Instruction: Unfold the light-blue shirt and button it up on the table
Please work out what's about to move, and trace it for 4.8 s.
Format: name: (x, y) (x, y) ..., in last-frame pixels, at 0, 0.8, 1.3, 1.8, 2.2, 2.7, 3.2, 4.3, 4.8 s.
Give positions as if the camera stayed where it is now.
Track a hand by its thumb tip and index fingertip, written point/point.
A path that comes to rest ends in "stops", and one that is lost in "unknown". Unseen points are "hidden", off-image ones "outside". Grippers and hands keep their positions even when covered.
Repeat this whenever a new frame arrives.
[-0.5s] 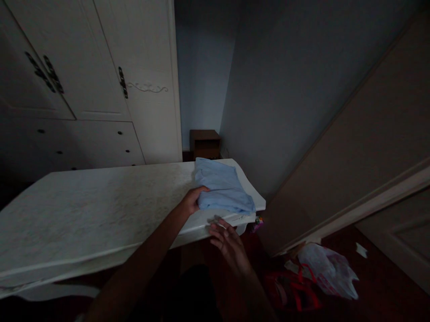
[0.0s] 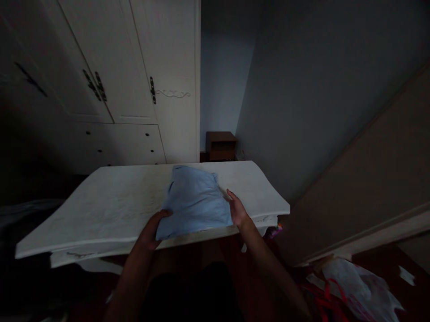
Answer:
light-blue button-up shirt: (195, 204) (111, 201) (84, 207) (106, 206) (125, 210) (113, 207) (77, 231) (118, 259) (130, 242)
left hand: (173, 210)/(174, 213) (112, 228)/(90, 207) (81, 210)/(76, 201) (19, 262)/(11, 272) (58, 252)/(53, 249) (135, 239)/(133, 225) (125, 244)/(133, 236) outside/(97, 321) unknown
right hand: (225, 190)/(214, 197) (113, 163)/(120, 162) (87, 205)/(88, 186) (176, 191)/(179, 185) (167, 184)/(174, 176) (153, 159)/(157, 159) (123, 267)/(131, 258) (140, 206)/(139, 204) (190, 153)/(195, 154)

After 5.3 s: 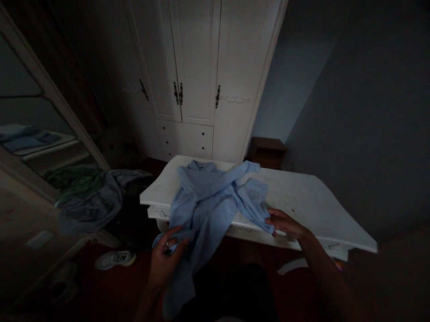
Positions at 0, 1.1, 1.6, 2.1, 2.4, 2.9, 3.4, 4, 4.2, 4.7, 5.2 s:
light-blue button-up shirt: (207, 206) (208, 164) (209, 187) (203, 193) (207, 195) (207, 194) (209, 195) (208, 195) (208, 194) (207, 194) (204, 194)
left hand: (187, 237)/(181, 228) (115, 150)/(129, 149) (147, 168)/(150, 175) unknown
right hand: (264, 221)/(264, 218) (292, 153)/(293, 152) (244, 188)/(243, 180) (217, 206)/(210, 208) (232, 199)/(225, 200) (211, 228)/(207, 218) (219, 213)/(220, 216) (218, 216)/(218, 219) (219, 215)/(217, 217) (231, 215)/(231, 216) (212, 218)/(208, 213)

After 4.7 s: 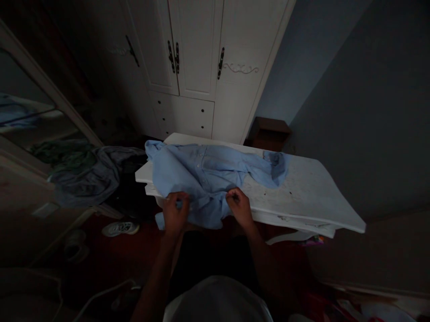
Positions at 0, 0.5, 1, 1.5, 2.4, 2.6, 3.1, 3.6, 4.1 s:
left hand: (188, 196)/(188, 197) (203, 202)/(202, 186) (210, 195)/(208, 189) (205, 193)/(211, 194) (206, 195)/(208, 198) (209, 195)/(210, 198) (205, 195)/(208, 199) (203, 198)/(206, 198) (203, 199)/(204, 203)
right hand: (228, 195)/(227, 197) (208, 197)/(204, 193) (212, 191)/(208, 192) (210, 190)/(208, 192) (208, 190)/(207, 191) (207, 190)/(205, 191) (206, 190)/(204, 193) stops

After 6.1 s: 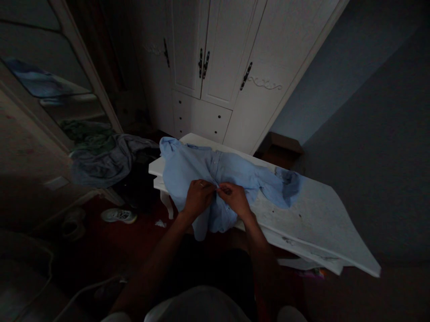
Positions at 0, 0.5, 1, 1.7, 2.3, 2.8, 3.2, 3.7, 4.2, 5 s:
left hand: (213, 190)/(219, 188) (212, 189)/(219, 188) (221, 194)/(220, 191) (218, 189)/(219, 191) (216, 187)/(218, 189) stops

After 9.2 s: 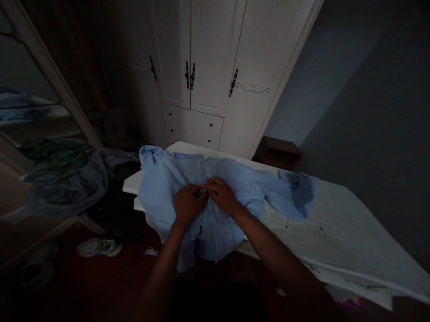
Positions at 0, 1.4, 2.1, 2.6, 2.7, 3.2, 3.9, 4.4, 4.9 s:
right hand: (207, 189)/(201, 188) (207, 192)/(205, 192) (207, 189)/(205, 192) (207, 190)/(204, 191) (207, 190)/(204, 191) (205, 190)/(204, 191) (205, 190)/(203, 191) (214, 182)/(214, 186) (212, 179)/(212, 182)

